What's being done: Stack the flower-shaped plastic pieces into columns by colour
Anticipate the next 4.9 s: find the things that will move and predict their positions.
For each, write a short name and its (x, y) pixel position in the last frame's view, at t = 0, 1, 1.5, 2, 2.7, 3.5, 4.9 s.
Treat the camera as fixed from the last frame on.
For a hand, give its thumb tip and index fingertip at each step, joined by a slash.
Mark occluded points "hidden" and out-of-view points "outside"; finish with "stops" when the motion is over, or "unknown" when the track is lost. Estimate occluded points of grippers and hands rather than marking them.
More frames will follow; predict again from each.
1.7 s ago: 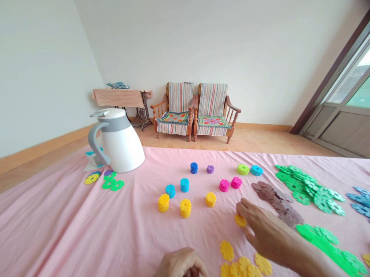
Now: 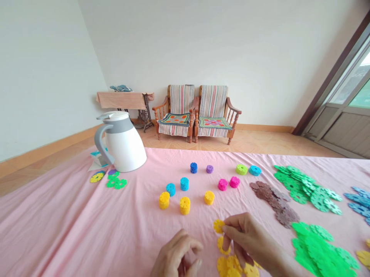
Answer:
small yellow flower disc: (219, 226) (211, 191) (210, 193) (211, 193) (211, 193) (211, 194) hidden
small yellow flower disc: (223, 245) (223, 245) (223, 245) (223, 245) (223, 245) (224, 245) (210, 193)
right hand: (219, 228)/(225, 248) (245, 211)/(244, 224) (244, 213)/(241, 224) (243, 214)/(243, 226) stops

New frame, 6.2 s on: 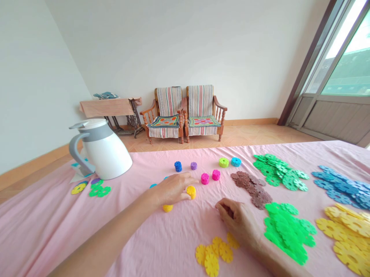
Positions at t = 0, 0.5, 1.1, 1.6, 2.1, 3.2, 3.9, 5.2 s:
small yellow flower disc: (232, 240) (232, 240) (232, 240) (232, 240) (233, 238) (190, 190) (191, 190) hidden
small yellow flower disc: (225, 252) (225, 252) (225, 252) (225, 252) (225, 252) (225, 252) (225, 252) (190, 190)
left hand: (191, 198)/(203, 188) (189, 197)/(198, 197) (191, 194)/(202, 185) (172, 267)/outside (170, 262)/(172, 275) (167, 272)/outside (169, 267)/outside (165, 272)/(171, 276)
right hand: (220, 206)/(220, 215) (220, 206)/(220, 216) (219, 206)/(220, 216) (244, 245)/(231, 237) (244, 248)/(233, 242) (195, 194)/(190, 190) (233, 263)/(217, 240) (195, 193)/(190, 190)

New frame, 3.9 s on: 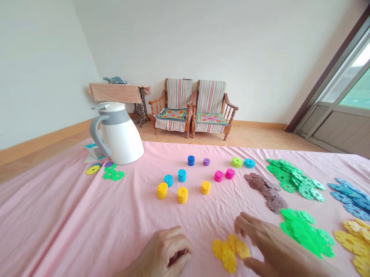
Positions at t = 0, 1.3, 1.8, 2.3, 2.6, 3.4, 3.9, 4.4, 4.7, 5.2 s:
small yellow flower disc: (242, 249) (206, 185) (207, 184) (207, 184) (207, 184) hidden hidden hidden hidden hidden
small yellow flower disc: (234, 242) (234, 242) (234, 242) (236, 245) (219, 197) (207, 184) stops
small yellow flower disc: (230, 261) (230, 261) (230, 261) (230, 261) (230, 261) (230, 261) (230, 261) (228, 260) (228, 224) (227, 216)
small yellow flower disc: (227, 248) (227, 248) (227, 248) (227, 248) (227, 248) (227, 248) (227, 248) (225, 237) (224, 231) (225, 232)
right hand: (251, 260)/(235, 236) (212, 188)/(206, 184) (238, 225)/(229, 221) (249, 254)/(232, 241) (224, 203)/(219, 197) (211, 187)/(208, 182) (238, 269)/(228, 254) (231, 262)/(226, 262) (234, 234)/(225, 228) (230, 221)/(228, 223)

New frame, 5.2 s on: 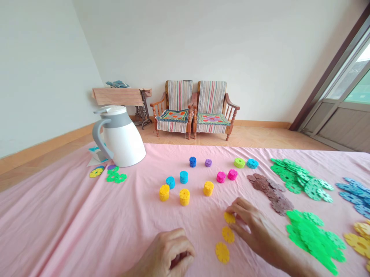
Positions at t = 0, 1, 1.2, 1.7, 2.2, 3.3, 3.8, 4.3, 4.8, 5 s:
small yellow flower disc: (230, 218) (209, 184) (209, 185) (209, 185) (209, 185) hidden hidden hidden hidden hidden
small yellow flower disc: (228, 235) (228, 235) (228, 235) (228, 235) (228, 234) (209, 185) stops
small yellow flower disc: (223, 252) (223, 252) (223, 252) (223, 252) (223, 252) (223, 252) (223, 254) (205, 247) (196, 250) (176, 210)
left hand: (186, 260)/(190, 268) (187, 260)/(191, 267) (187, 260)/(191, 267) (186, 260)/(191, 266) (185, 258)/(191, 265) (185, 260)/(192, 266) (187, 258)/(190, 267) (188, 264)/(198, 237) (191, 260)/(200, 246) (175, 217)/(179, 207)
right hand: (233, 223)/(231, 225) (213, 187)/(210, 183) (212, 187)/(209, 182) (239, 238)/(228, 229) (236, 239)/(229, 233) (229, 220)/(224, 218) (237, 266)/(222, 256) (209, 247)/(211, 244) (201, 237)/(205, 242) (211, 223)/(212, 231)

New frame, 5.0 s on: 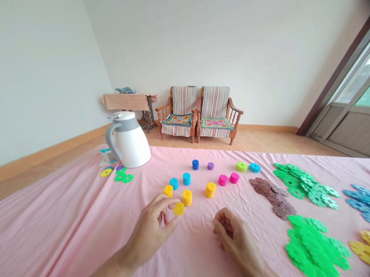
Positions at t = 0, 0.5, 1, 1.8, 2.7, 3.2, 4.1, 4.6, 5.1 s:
small yellow flower disc: (179, 209) (169, 188) stops
left hand: (178, 215)/(182, 205) (169, 192)/(171, 187) (168, 192)/(170, 188) (167, 195)/(176, 182) (170, 196)/(177, 189) (171, 197)/(176, 191) (202, 264)/outside unknown
right hand: (213, 223)/(214, 231) (211, 225)/(213, 234) (210, 227)/(213, 235) (209, 227)/(213, 235) (211, 228)/(213, 235) (211, 228)/(213, 235) (239, 227)/(237, 233) (291, 199)/(282, 193) (310, 212)/(290, 193)

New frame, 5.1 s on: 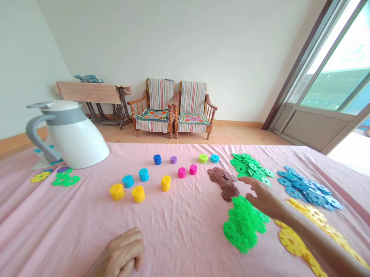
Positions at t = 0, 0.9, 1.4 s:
pile of bright green flower discs: (244, 223) (238, 235) (198, 238)
right hand: (248, 195)/(237, 180) (254, 247)/(229, 211) (214, 242)/(196, 217)

